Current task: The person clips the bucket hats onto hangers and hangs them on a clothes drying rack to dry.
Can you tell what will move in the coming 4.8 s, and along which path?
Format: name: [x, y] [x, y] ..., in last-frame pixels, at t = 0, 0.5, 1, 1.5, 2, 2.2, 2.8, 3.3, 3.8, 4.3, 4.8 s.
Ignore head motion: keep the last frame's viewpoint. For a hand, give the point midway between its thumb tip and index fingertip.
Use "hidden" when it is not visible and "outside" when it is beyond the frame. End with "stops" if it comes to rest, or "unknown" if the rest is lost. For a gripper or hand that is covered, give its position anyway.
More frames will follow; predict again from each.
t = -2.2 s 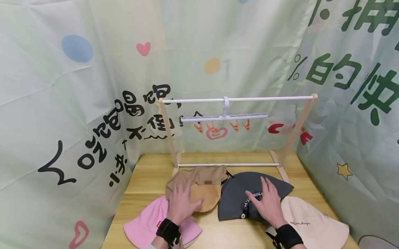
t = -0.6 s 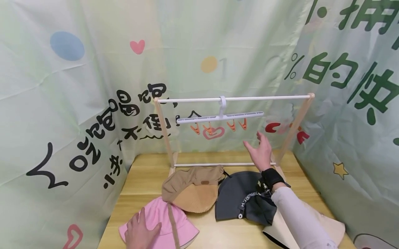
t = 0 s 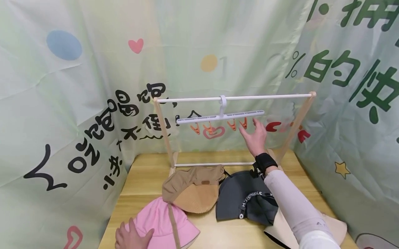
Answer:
pink bucket hat: [162, 224] [162, 224] [162, 224] [162, 224] [158, 217] [156, 217] [151, 213] [146, 208] [146, 199] [144, 193] [157, 188]
left hand: [144, 227] [139, 231] [136, 236] [136, 236] [136, 231] [133, 229] [133, 215] [133, 202] [136, 192] [138, 183] [150, 172]
right hand: [250, 123] [247, 120] [242, 116] [240, 117] [241, 121] [240, 122] [241, 123] stops

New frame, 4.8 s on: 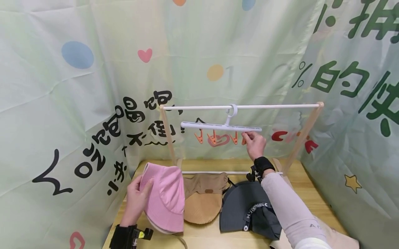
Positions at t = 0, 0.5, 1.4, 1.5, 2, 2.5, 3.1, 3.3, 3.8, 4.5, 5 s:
pink bucket hat: [165, 197] [186, 192] [207, 189] [209, 188] [219, 184] [226, 186] [235, 184] [235, 185] [239, 181] [243, 180] [247, 177]
left hand: [155, 178] [176, 170] [202, 166] [204, 165] [213, 162] [225, 161] [236, 158] [237, 157] [239, 153] [243, 152] [249, 149]

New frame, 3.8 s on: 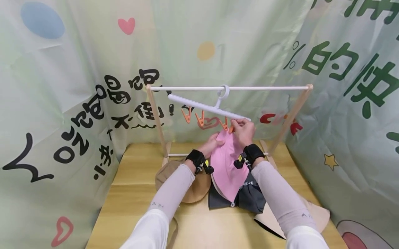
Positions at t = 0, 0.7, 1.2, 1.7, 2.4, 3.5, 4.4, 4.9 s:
pink bucket hat: [228, 165] [233, 163] [236, 160] [243, 159] [248, 157] [227, 148] stops
left hand: [229, 138] [233, 136] [239, 133] [243, 129] [241, 138] [212, 146] [164, 177] [154, 188]
right hand: [237, 121] [237, 121] [237, 119] [240, 120] [242, 120] [237, 128] [226, 119] [223, 117]

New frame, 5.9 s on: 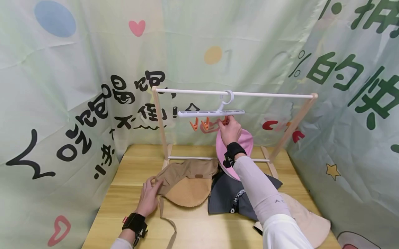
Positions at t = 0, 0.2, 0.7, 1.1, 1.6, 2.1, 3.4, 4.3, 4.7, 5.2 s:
brown hat with tan brim and straps: [186, 182] [186, 182] [186, 182] [186, 182] [187, 181] [188, 183] [197, 188] [190, 187] [193, 185] [198, 180]
left hand: [161, 189] [162, 187] [165, 184] [168, 183] [171, 192] [171, 191] [172, 179] [170, 171] [176, 166] [184, 157]

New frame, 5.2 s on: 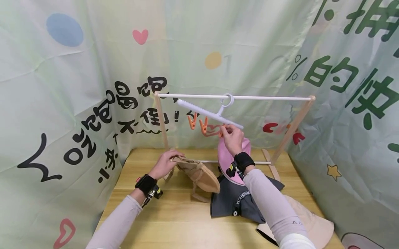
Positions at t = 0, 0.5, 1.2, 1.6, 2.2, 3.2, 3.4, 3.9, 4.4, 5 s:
brown hat with tan brim and straps: [199, 175] [201, 164] [203, 160] [207, 160] [210, 159] [212, 161] [212, 163] [212, 161] [214, 162] [216, 162]
left hand: [186, 159] [190, 152] [196, 144] [201, 142] [206, 142] [217, 139] [219, 140] [215, 135] [216, 134] [216, 132]

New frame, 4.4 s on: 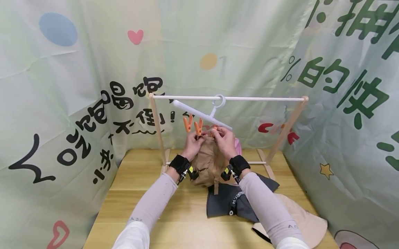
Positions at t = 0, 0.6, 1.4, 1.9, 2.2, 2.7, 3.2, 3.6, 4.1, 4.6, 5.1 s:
left hand: [211, 134] [211, 132] [205, 137] [200, 124] [202, 122] stops
right hand: [216, 129] [215, 130] [221, 129] [224, 128] [228, 130] [247, 160] [234, 197] [231, 209] [234, 207] [233, 208] [233, 203]

